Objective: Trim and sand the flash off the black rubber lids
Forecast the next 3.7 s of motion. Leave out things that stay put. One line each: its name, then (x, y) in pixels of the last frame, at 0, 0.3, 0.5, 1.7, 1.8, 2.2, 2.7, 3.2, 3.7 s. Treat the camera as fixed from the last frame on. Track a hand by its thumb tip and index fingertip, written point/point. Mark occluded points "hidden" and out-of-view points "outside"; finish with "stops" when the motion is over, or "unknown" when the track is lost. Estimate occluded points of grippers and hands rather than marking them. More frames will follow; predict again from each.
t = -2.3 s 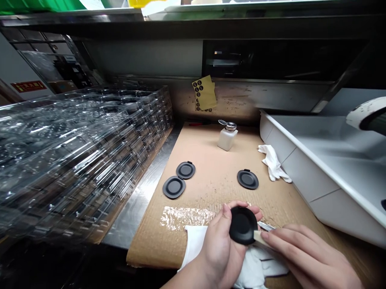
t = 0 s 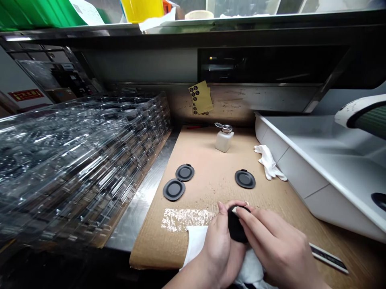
black rubber lid: (237, 224) (240, 225) (242, 225) (242, 225) (241, 224) (248, 195) (249, 188) stops
black rubber lid: hidden hidden hidden (359, 199) (359, 199) (359, 199) (359, 199) (339, 178) (236, 231)
beige half-round sanding pad: (240, 210) (239, 197) (276, 206) (299, 215) stops
left hand: (221, 203)/(243, 205) (222, 203)/(244, 200) (218, 201)/(245, 203) (221, 203)/(241, 198) (221, 203)/(239, 197) (233, 205)/(237, 218) (234, 206)/(237, 217) (234, 206)/(237, 216) (217, 199)/(237, 194)
right hand: (249, 227)/(237, 211) (246, 206)/(242, 194) (284, 216)/(274, 202) (251, 211)/(245, 209) (250, 209)/(245, 210) (248, 179)/(255, 183) (327, 162)/(329, 161) (330, 181)/(321, 159) (242, 208)/(245, 212)

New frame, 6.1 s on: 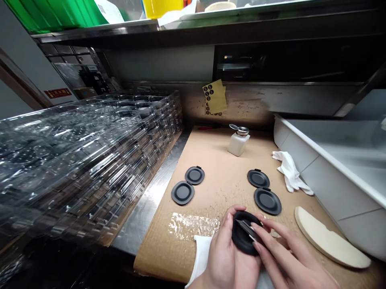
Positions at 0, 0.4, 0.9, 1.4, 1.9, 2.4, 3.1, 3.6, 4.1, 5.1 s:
black rubber lid: (248, 233) (249, 233) (249, 232) (249, 233) (248, 233) (254, 240) (258, 239) (258, 241) (258, 237) (253, 245)
beige half-round sanding pad: (329, 240) (329, 240) (329, 240) (329, 240) (329, 240) (314, 232) (275, 233) (284, 235) (254, 263) (256, 227)
silver and black utility knife: (250, 232) (250, 232) (252, 236) (253, 238) (297, 243) outside stops
left hand: (231, 214)/(241, 210) (231, 214)/(242, 211) (231, 214)/(243, 211) (232, 214)/(243, 211) (226, 210)/(244, 207) (239, 220)/(254, 210) (237, 214)/(257, 216) (238, 215)/(258, 217) (235, 214)/(259, 218) (231, 213)/(260, 216)
right hand: (262, 248)/(255, 225) (262, 249)/(254, 225) (262, 254)/(253, 230) (262, 257)/(252, 231) (305, 266)/(295, 239) (306, 234)/(302, 211) (283, 242)/(268, 223) (285, 241)/(271, 223) outside/(261, 263) (270, 247)/(258, 225)

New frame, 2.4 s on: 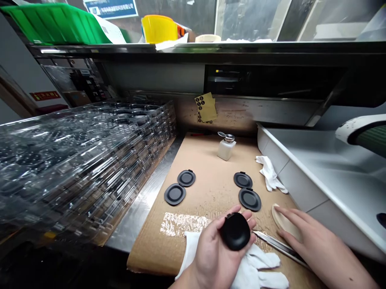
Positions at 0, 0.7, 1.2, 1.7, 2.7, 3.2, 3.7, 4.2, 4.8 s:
beige half-round sanding pad: (286, 224) (250, 219) (256, 220) (231, 242) (233, 216) (244, 223) (237, 238) (248, 233) (238, 214)
left hand: (223, 214)/(237, 207) (221, 210)/(238, 210) (222, 211)/(238, 211) (220, 210)/(239, 212) (216, 208)/(239, 210) (215, 209)/(237, 206) (216, 210)/(240, 213) (222, 210)/(243, 215) (222, 210)/(244, 212)
right hand: (280, 227)/(278, 207) (258, 231)/(246, 216) (259, 230)/(248, 216) (253, 268)/(238, 248) (246, 235)/(237, 217) (252, 235)/(249, 219) (245, 248)/(238, 233) (266, 256)/(251, 236) (247, 234)/(238, 216)

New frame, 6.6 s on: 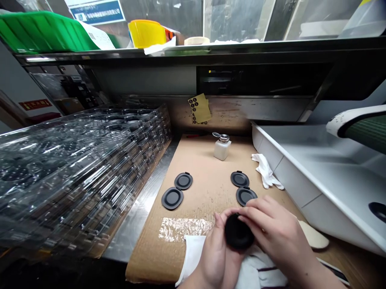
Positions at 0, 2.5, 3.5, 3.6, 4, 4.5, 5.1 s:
black rubber lid: (239, 232) (226, 188) stops
black rubber lid: (378, 211) (257, 244) (238, 235) (237, 234) (234, 231) (236, 229) (238, 232)
beige half-round sanding pad: (312, 235) (312, 235) (312, 235) (304, 231) (282, 221) (273, 222) (256, 223)
left hand: (218, 212)/(240, 211) (225, 212)/(247, 216) (216, 210)/(240, 211) (216, 210)/(241, 212) (219, 212)/(235, 209) (219, 211)/(236, 212) (223, 213)/(238, 213)

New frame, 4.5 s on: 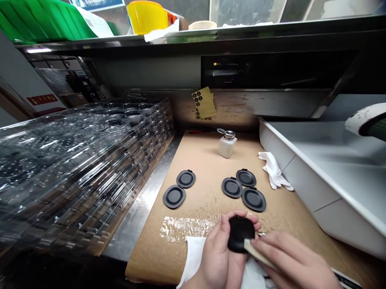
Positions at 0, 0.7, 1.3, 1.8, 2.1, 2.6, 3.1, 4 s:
black rubber lid: (241, 234) (243, 238) (245, 240) (243, 238) (244, 237) (240, 230) (243, 237) (235, 241)
beige half-round sanding pad: (282, 228) (265, 230) (261, 236) (255, 255) (251, 266) (237, 252) (256, 268) (232, 219)
left hand: (223, 214)/(242, 215) (227, 216)/(243, 217) (230, 218)/(247, 219) (226, 216)/(242, 216) (227, 215)/(245, 218) (223, 214)/(246, 217) stops

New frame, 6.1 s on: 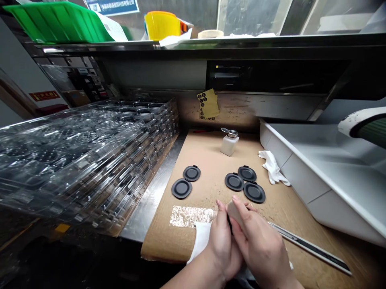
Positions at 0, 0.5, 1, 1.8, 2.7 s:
black rubber lid: (230, 224) hidden hidden hidden (239, 216)
beige half-round sanding pad: (235, 214) (235, 213) (232, 214) (234, 216) (247, 229)
right hand: (233, 219)/(234, 198) (233, 220)/(237, 198) (234, 220)/(236, 197) (236, 226)/(235, 201) (258, 239)/(258, 212)

